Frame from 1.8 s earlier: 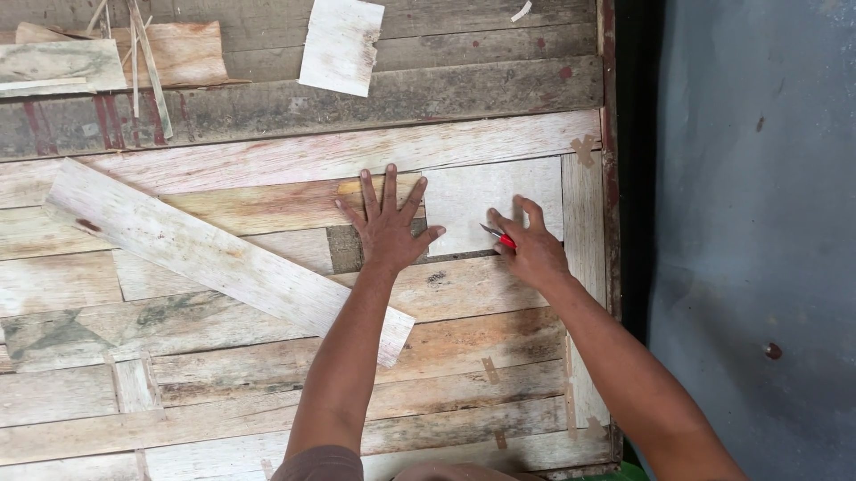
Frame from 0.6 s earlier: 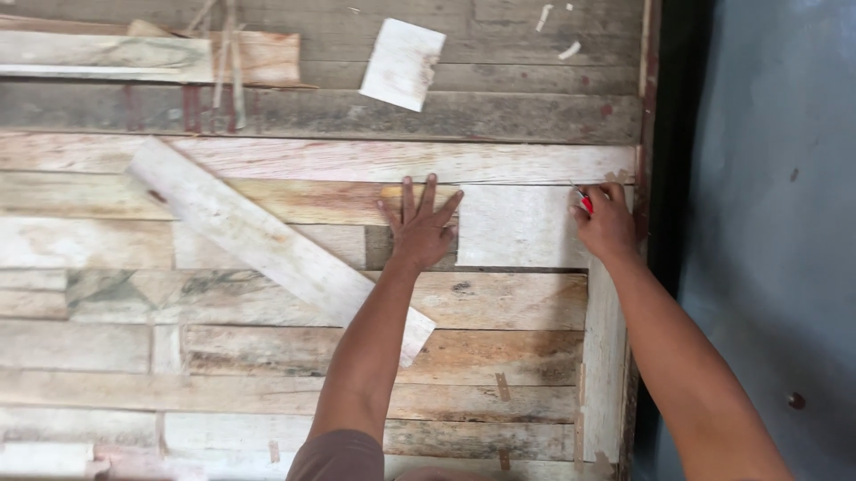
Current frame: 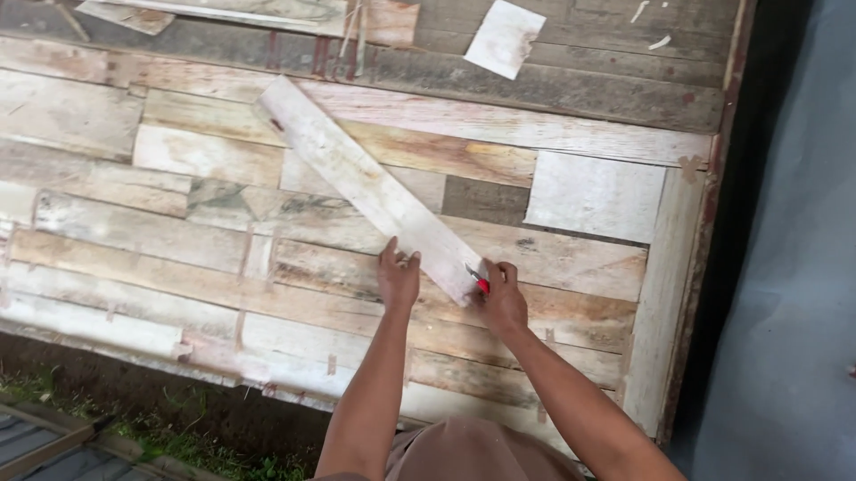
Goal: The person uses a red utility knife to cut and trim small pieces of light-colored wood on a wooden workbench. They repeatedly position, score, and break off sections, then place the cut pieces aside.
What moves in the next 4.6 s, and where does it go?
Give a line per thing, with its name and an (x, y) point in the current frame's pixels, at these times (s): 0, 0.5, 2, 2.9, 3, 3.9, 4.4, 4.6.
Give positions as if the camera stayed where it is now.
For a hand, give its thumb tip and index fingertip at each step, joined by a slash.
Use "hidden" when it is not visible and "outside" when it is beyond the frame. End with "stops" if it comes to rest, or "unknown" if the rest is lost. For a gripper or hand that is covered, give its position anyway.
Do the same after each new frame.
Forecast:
red utility knife: (481, 283) (481, 294) (528, 85) (513, 269) (520, 265) (503, 257) (515, 248) (511, 241)
long whitish veneer strip with dark knot: (370, 191) (345, 210) (326, 73) stops
small white veneer square: (504, 39) (504, 39) (528, 44) (485, 218) (485, 218) (477, 214) (482, 227) (483, 212)
left hand: (418, 255)/(394, 239) (375, 238)/(367, 242) (391, 80)/(395, 83) (451, 204)/(449, 197) (451, 204)/(448, 197) (450, 232)/(448, 224) (456, 248)/(455, 259) (450, 236)/(453, 244)
right hand: (474, 298)/(484, 265) (463, 304)/(469, 296) (509, 68)/(527, 64) (503, 247)/(515, 251) (511, 242)/(521, 245) (491, 231)/(499, 232) (496, 239)/(505, 233) (496, 227)/(504, 219)

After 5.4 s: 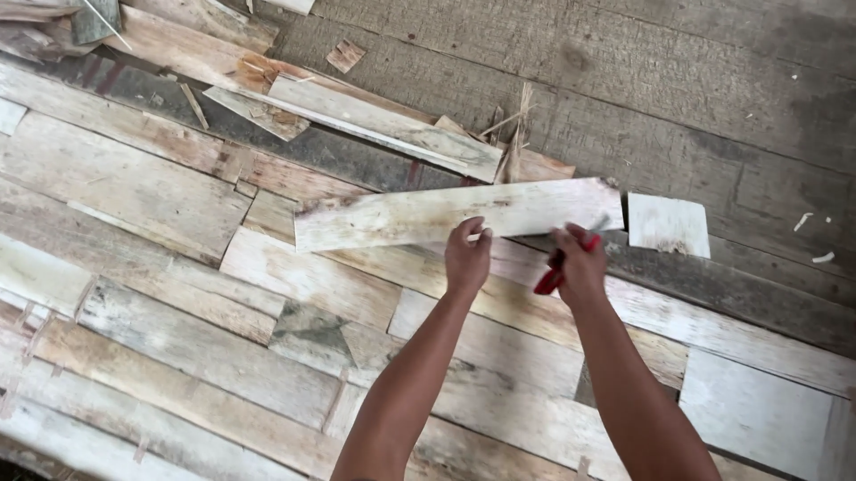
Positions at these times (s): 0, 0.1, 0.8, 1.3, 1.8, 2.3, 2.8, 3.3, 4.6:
red utility knife: (568, 259) (540, 222) (526, 182) (613, 450) outside outside outside outside outside
gray-speckled veneer strip: (385, 127) (385, 127) (395, 142) (447, 319) (550, 438) (606, 455) (618, 473) (616, 477) (608, 442)
left hand: (488, 231)/(481, 220) (466, 221)/(461, 210) (433, 198)/(434, 195) (478, 332)/(451, 332) (489, 427)/(485, 434) (492, 425)/(470, 413) (604, 413)/(603, 372) (590, 402)/(590, 365) (595, 462)/(606, 411)
right hand: (557, 231)/(569, 229) (520, 198)/(532, 190) (509, 182)/(515, 179) (606, 416)/(604, 409) outside outside outside outside outside

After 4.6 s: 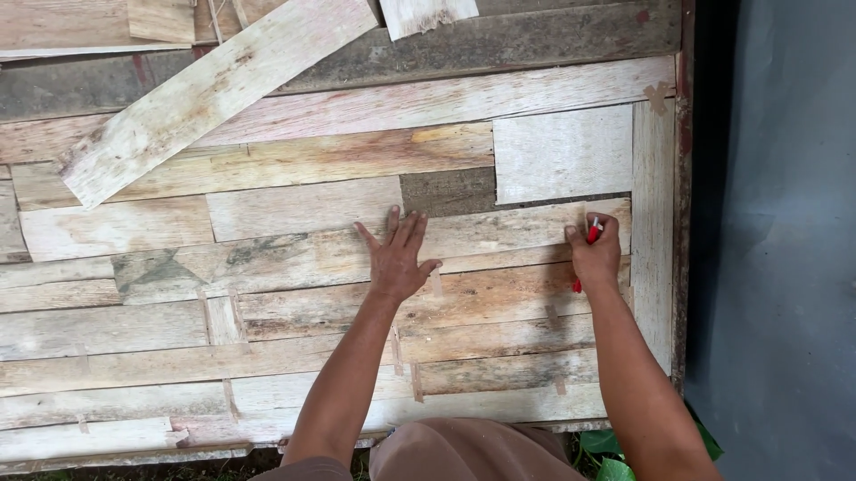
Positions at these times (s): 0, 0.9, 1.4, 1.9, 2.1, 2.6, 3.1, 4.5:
red utility knife: (588, 246) (515, 222) (512, 223) (511, 224) (512, 224) (511, 222) (512, 227) (252, 110)
gray-speckled veneer strip: (449, 240) (365, 236) (359, 221) (355, 211) (352, 202) (354, 204) (351, 204) (65, 11)
left hand: (439, 262)/(425, 215) (319, 263)/(305, 224) (372, 240)/(370, 199) (367, 228)/(375, 180) (366, 219)/(371, 173) (366, 221)/(371, 176) (362, 225)/(373, 180) (166, 160)/(119, 84)
right hand: (568, 228)/(589, 217) (496, 226)/(504, 206) (490, 231)/(503, 214) (489, 231)/(502, 214) (489, 232)/(502, 214) (488, 232)/(501, 214) (489, 227)/(504, 209) (225, 83)/(249, 78)

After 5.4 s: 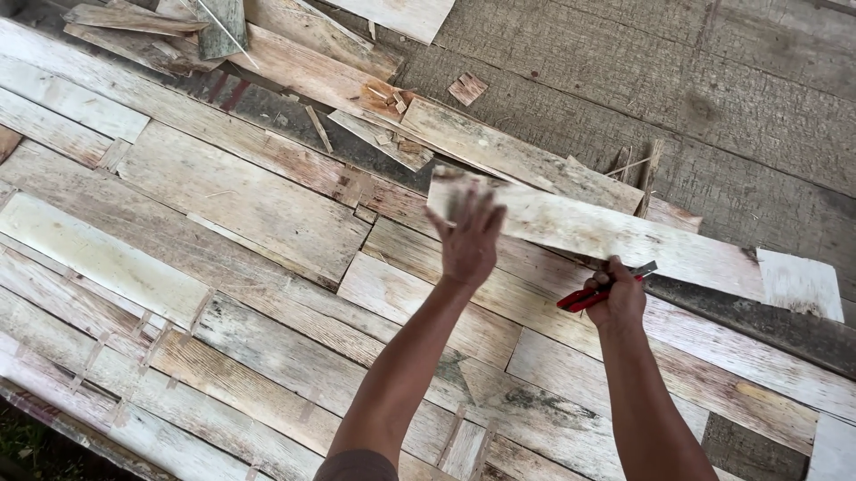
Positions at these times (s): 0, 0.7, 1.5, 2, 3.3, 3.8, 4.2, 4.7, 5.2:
red utility knife: (605, 287) (633, 294) (647, 340) (685, 280) (807, 251) (812, 261) (755, 406) outside outside
long whitish veneer strip with dark knot: (595, 234) (651, 251) (682, 313) (676, 269) (697, 285) (666, 272) (686, 301) outside outside
long tan veneer strip with orange knot: (379, 98) (379, 98) (379, 98) (379, 98) (453, 69) (474, 82) (458, 89) stops
left hand: (492, 222)/(503, 208) (413, 206)/(448, 189) (497, 261)/(497, 229) (516, 214)/(512, 191) (565, 230)/(548, 206) (533, 210)/(528, 197) (528, 236)/(533, 227) (602, 390)/(610, 374) (603, 426)/(602, 412)
right hand: (614, 257)/(615, 265) (651, 272)/(646, 273) (679, 313)/(658, 308) (660, 259)/(665, 262) (816, 213)/(830, 220) (829, 226)/(854, 226) (770, 363)/(762, 375) outside outside

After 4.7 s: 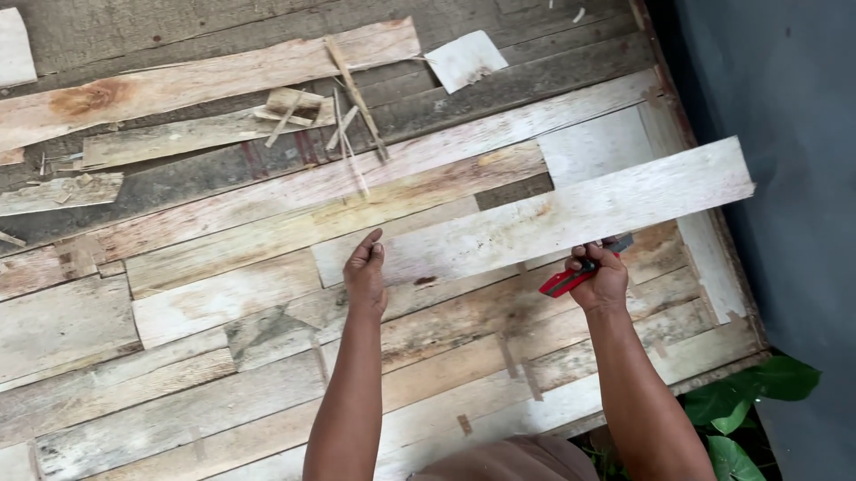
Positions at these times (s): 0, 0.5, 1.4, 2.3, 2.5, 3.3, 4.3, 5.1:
red utility knife: (583, 269) (636, 264) (591, 213) (587, 228) (588, 225) (586, 222) (567, 226) (503, 241)
long whitish veneer strip with dark knot: (562, 224) (598, 227) (460, 196) (434, 254) (439, 252) (436, 251) (431, 246) (429, 247)
left hand: (379, 246)/(377, 231) (428, 266)/(423, 258) (474, 254)/(469, 246) (466, 258)/(465, 262) (468, 258)/(476, 267) (494, 258)/(487, 212) (494, 246)/(485, 209) (485, 250)/(480, 207)
right hand: (588, 250)/(598, 237) (630, 237)/(641, 239) (567, 197)/(565, 186) (567, 222)/(570, 214) (568, 220)/(571, 214) (567, 216)/(570, 214) (567, 204)/(555, 216) (489, 219)/(495, 224)

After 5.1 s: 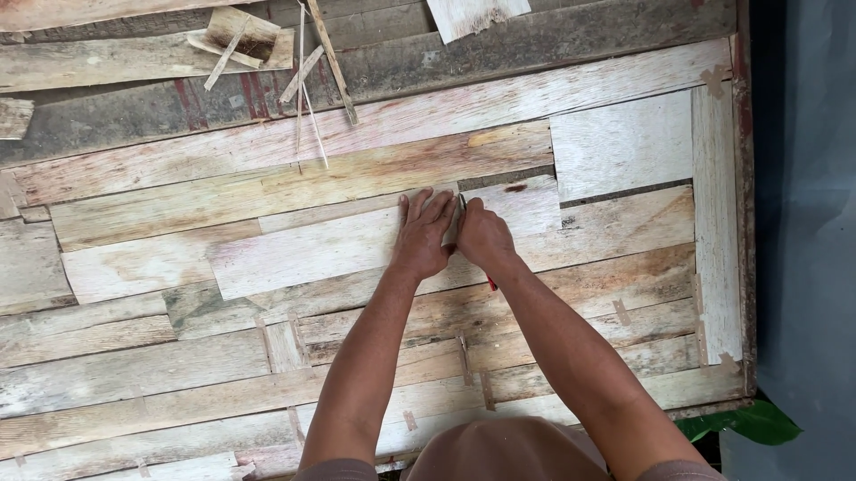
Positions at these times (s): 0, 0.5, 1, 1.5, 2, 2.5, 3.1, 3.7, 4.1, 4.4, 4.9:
red utility knife: (475, 243) (478, 252) (482, 271) (505, 278) (545, 255) (453, 242) (290, 60) (331, 183) (451, 393) (498, 414) (506, 428)
long whitish veneer strip with dark knot: (388, 238) (390, 237) (387, 237) (391, 239) (370, 296) (326, 382) (223, 302) (257, 409) outside outside outside
gray-speckled veneer strip: (140, 59) (140, 59) (140, 59) (140, 59) (140, 59) (140, 59) (120, 54) (125, 122) (275, 367) (336, 434) (371, 474)
left hand: (453, 250)/(455, 199) (448, 246)/(454, 201) (452, 247)/(455, 201) (455, 260)/(456, 202) (438, 289)/(422, 233) (379, 316)/(325, 289) (260, 258)/(200, 242) (297, 341)/(236, 330) (420, 440)/(367, 434) (449, 459)/(399, 463) (433, 463)/(428, 461)
right hand: (463, 216)/(471, 220) (464, 222)/(470, 224) (468, 245)/(473, 246) (478, 253)/(484, 257) (530, 240)/(536, 237) (431, 238)/(433, 229) (287, 67)/(282, 48) (298, 168)/(303, 170) (425, 380)/(427, 385) (470, 409)/(473, 409) (488, 435)/(490, 427)

